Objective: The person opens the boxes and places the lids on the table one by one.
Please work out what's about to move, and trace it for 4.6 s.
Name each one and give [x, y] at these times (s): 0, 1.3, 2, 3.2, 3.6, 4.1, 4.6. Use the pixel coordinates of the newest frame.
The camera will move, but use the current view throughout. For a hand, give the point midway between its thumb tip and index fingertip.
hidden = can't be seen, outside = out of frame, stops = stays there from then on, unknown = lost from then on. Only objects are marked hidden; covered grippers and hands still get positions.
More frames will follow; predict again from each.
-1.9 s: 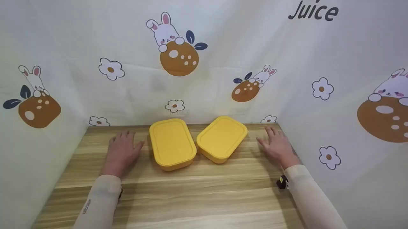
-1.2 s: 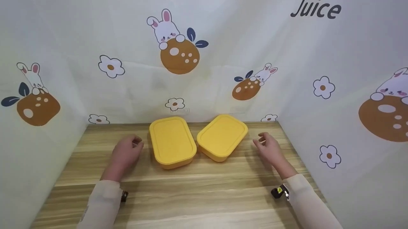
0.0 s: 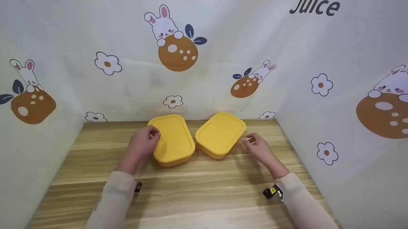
left hand: [156, 136] [187, 131] [200, 127] [202, 129] [202, 129] [206, 128] [207, 132]
right hand: [242, 141] [244, 135] [244, 127] [240, 125] stops

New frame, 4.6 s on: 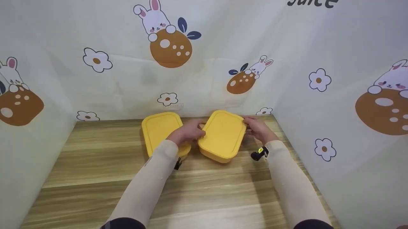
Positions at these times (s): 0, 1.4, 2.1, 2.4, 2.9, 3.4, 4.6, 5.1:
yellow plastic box base: [221, 143] [221, 155] [220, 163] [220, 167] stops
yellow plastic lid: [222, 134] [222, 146] [220, 155] [220, 158] [219, 161] stops
left hand: [203, 130] [201, 146] [198, 158] [197, 162] [197, 164] [197, 166] [201, 166] [209, 171]
right hand: [239, 121] [231, 127] [226, 133] [225, 135] [223, 137] stops

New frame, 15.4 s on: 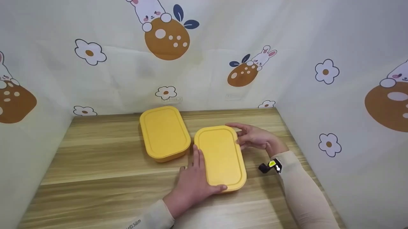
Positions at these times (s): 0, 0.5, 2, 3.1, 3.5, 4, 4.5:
yellow plastic lid: [220, 156] [222, 154] [240, 146] [249, 137] [252, 136] [259, 132] [266, 127]
right hand: [228, 136] [232, 133] [250, 127] [262, 119] [265, 117] [272, 112] [277, 107]

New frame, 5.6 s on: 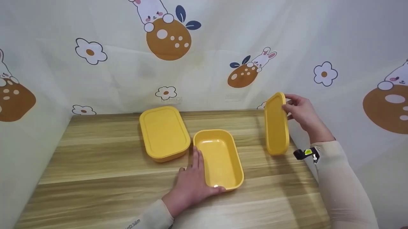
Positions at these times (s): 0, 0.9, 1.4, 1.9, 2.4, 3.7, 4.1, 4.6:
yellow plastic lid: [276, 123] [280, 126] [278, 128] [274, 129] [268, 131] stops
right hand: [279, 102] [270, 105] [266, 106] [259, 108] [253, 113] [243, 123] stops

